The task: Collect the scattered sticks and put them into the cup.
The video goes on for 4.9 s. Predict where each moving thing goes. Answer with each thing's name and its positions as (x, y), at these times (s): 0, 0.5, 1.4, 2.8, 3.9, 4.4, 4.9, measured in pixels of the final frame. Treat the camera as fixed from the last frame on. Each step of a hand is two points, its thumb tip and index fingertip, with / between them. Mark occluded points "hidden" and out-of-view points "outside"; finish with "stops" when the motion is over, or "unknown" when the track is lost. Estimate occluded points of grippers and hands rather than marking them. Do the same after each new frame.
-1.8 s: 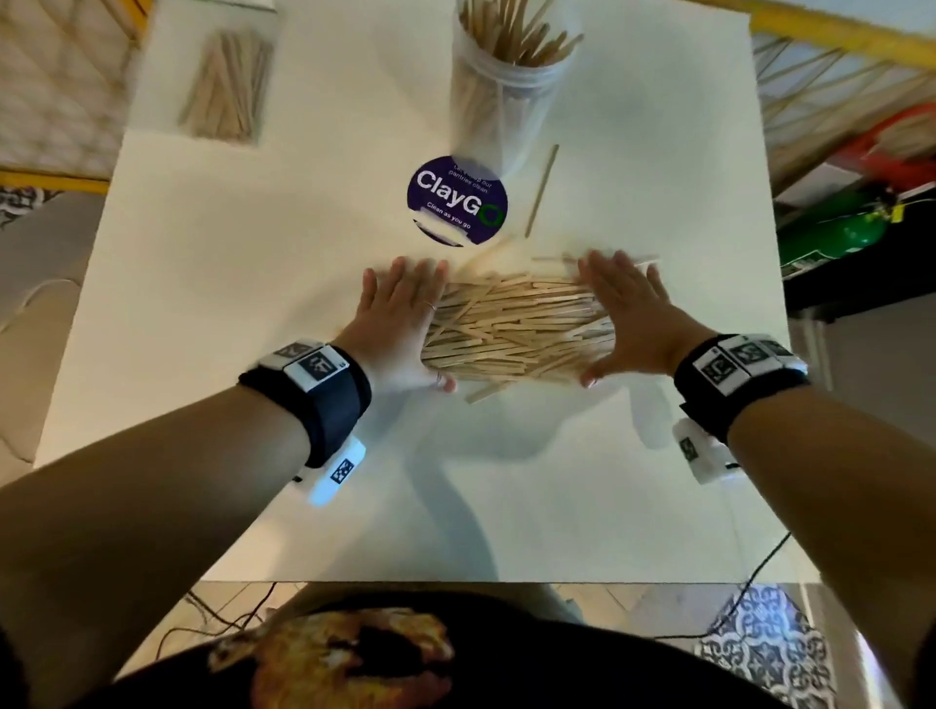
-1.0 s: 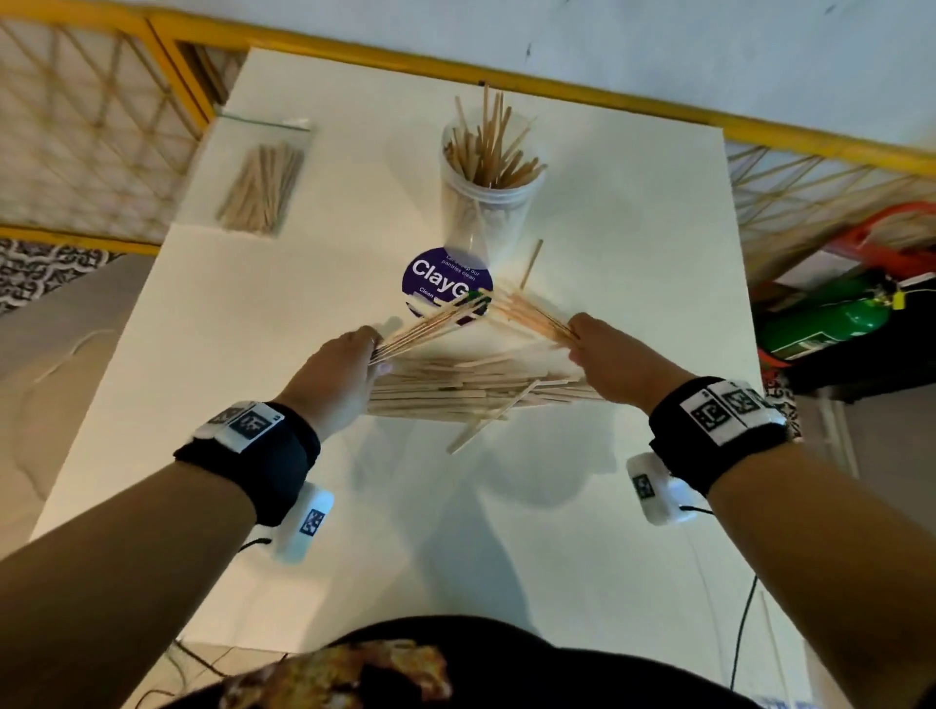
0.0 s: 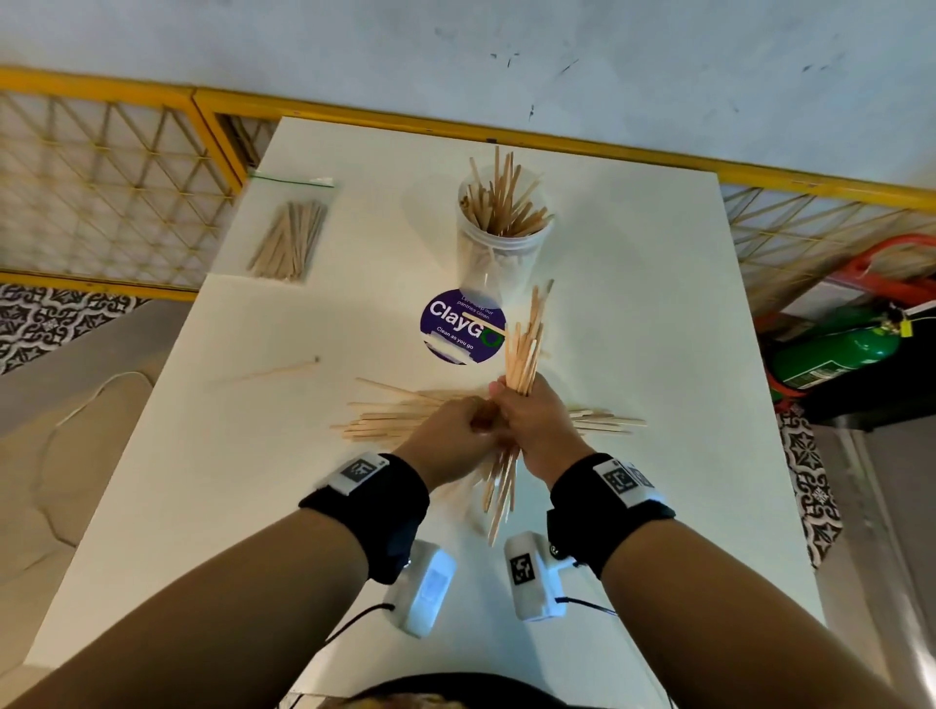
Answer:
bundle of wooden sticks: (515, 402) (546, 252) (494, 310) hidden hidden hidden hidden
bundle of wooden sticks: (417, 418) (417, 418) (417, 418) (417, 418) (417, 418) (417, 418) (486, 456)
left hand: (520, 431)/(513, 428) (442, 351)/(494, 375) (471, 344)/(502, 345) (530, 246)/(443, 142) (507, 247)/(438, 159) (355, 395)/(312, 372) (445, 554)/(435, 415)
right hand: (493, 386)/(500, 383) (480, 264)/(503, 243) (437, 312)/(456, 282) (579, 73)/(547, 106) (547, 176)/(541, 162) (495, 385)/(507, 346) (572, 542)/(562, 408)

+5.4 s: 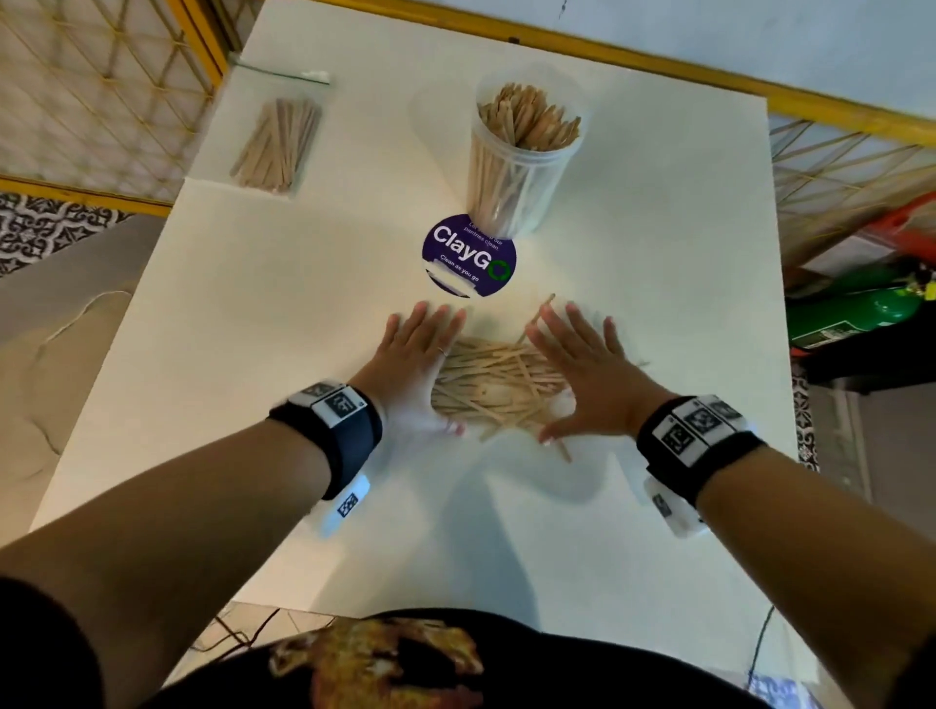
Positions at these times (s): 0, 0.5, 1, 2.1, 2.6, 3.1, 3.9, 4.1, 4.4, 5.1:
bundle of wooden sticks: (494, 380) (493, 360) (466, 356) (468, 339) (493, 332) (531, 292) (522, 249) (599, 92) (516, 168) outside
left hand: (464, 433)/(460, 312) (458, 390)/(450, 318) (456, 391)/(438, 319) (444, 345)/(438, 318) (381, 340)/(392, 326) (450, 285)/(449, 276) (501, 145)/(467, 74) (415, 201)/(471, 242) (478, 228)/(515, 224) (458, 203)/(465, 227)
right hand: (537, 442)/(530, 326) (537, 385)/(549, 317) (478, 395)/(477, 310) (511, 359)/(506, 343) (546, 331)/(529, 322) (529, 327)/(518, 323) (482, 265)/(492, 272) (528, 102)/(520, 130) (468, 158)/(479, 161) outside

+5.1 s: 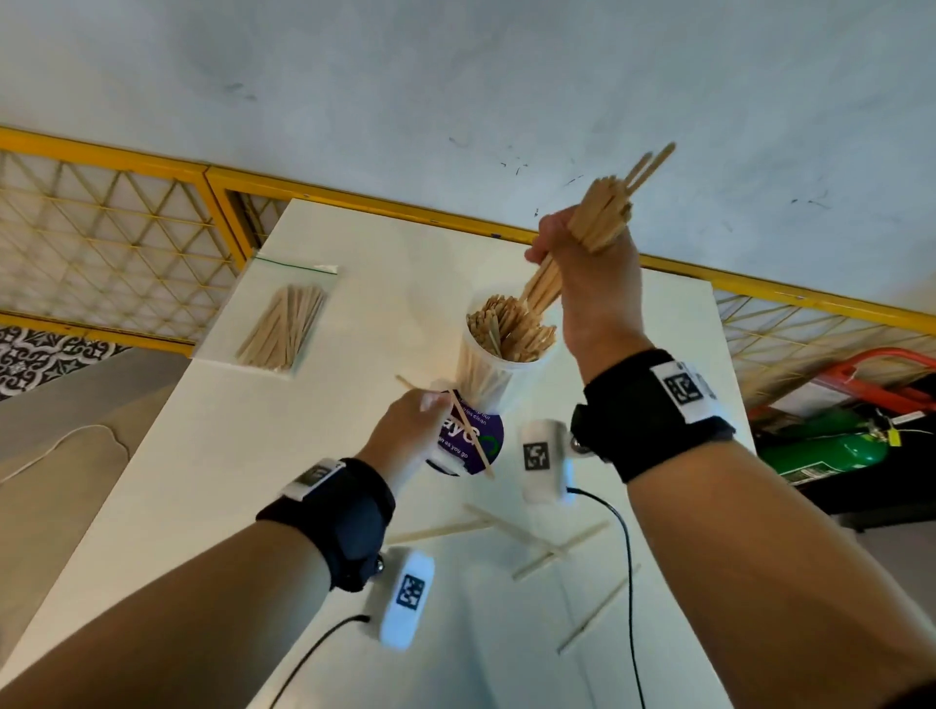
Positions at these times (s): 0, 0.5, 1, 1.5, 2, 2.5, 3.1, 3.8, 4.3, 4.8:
small bunch of wooden sticks: (526, 541) (526, 541) (505, 547) (499, 541) (543, 504) (534, 555) (580, 449) (543, 265) (480, 300) hidden
left hand: (448, 395)/(454, 413) (447, 437)/(455, 393) (444, 611)/(436, 527) (438, 528)/(443, 512) (417, 526)/(427, 484) (462, 588)/(462, 561) (541, 473)/(560, 428) (462, 390)/(428, 339) (512, 374)/(452, 276) (513, 361)/(483, 277)
right hand: (540, 236)/(542, 231) (589, 341)/(577, 336) (578, 630)/(572, 528) (552, 553)/(557, 545) (573, 519)/(567, 503) (585, 583)/(573, 560) (547, 435)/(536, 458) (518, 255)/(517, 244) (469, 314)/(482, 308) (531, 298)/(514, 276)

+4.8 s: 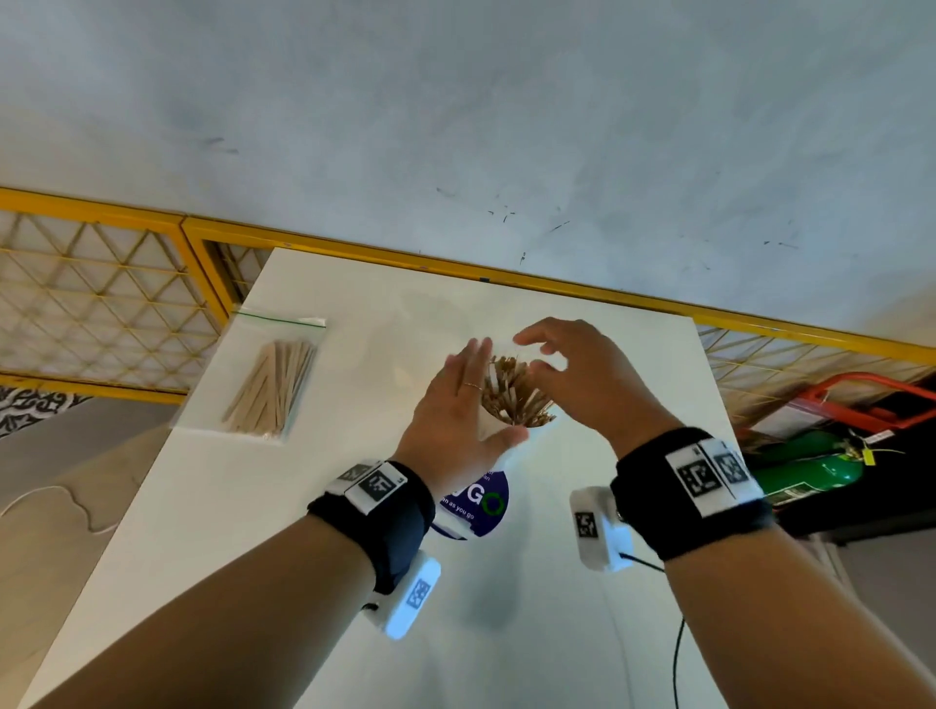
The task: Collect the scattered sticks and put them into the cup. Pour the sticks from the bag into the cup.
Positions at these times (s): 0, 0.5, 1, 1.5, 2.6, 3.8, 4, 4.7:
clear zip bag: (256, 377) (256, 377) (272, 396) (309, 533) (383, 590) (301, 470) (296, 484) (345, 485)
handful of wooden stirrers: (269, 387) (269, 387) (278, 406) (287, 555) (381, 613) (250, 524) (260, 520) (367, 503)
left hand: (524, 425)/(488, 339) (478, 387)/(464, 323) (310, 479)/(288, 434) (405, 616)/(379, 572) (266, 555)/(213, 607) (173, 577)/(264, 449) (239, 515)/(267, 496) (303, 516)/(302, 533)
right hand: (538, 359)/(520, 338) (489, 406)/(496, 368) (465, 471)/(458, 448) (429, 613)/(422, 616) (460, 587)/(461, 602) (380, 597)/(321, 614) outside/(307, 543) (428, 540)/(390, 528)

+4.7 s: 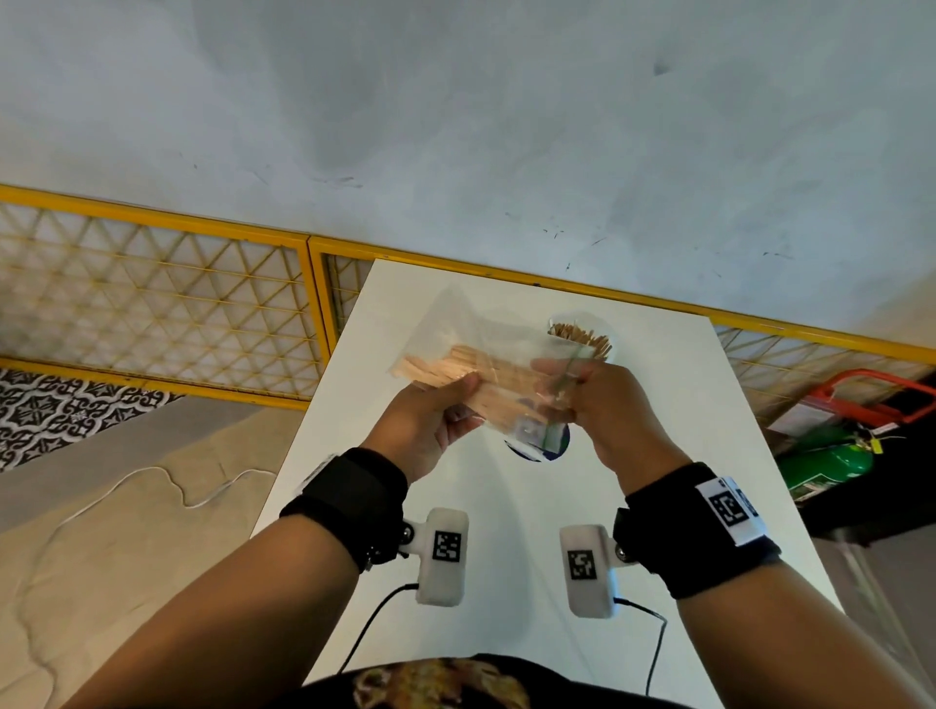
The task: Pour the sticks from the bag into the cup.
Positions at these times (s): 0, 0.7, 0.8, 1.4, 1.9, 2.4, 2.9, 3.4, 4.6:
clear zip bag: (490, 373) (452, 340) (452, 347) (445, 344) (480, 340) (505, 366) (459, 442) (457, 452) (479, 486)
handful of wooden stirrers: (505, 383) (594, 329) (583, 338) hidden hidden hidden hidden hidden hidden
thin bunch of wooden stirrers: (439, 374) (427, 367) (427, 372) (427, 369) (449, 351) (500, 382) (627, 310) (572, 326) hidden
left hand: (477, 377)/(483, 379) (427, 350)/(430, 339) (433, 350)/(432, 345) (434, 362)/(435, 340) (498, 377)/(472, 326) (467, 351)/(475, 344) (414, 452)/(390, 425) (413, 446)/(390, 415) (458, 545)/(426, 499)
right hand: (550, 394)/(532, 378) (617, 307)/(594, 309) (598, 314)/(584, 325) (586, 313)/(573, 312) (501, 388)/(486, 364) (556, 406)/(543, 407) (677, 290)/(659, 297) (578, 321)/(573, 309) (519, 490)/(533, 448)

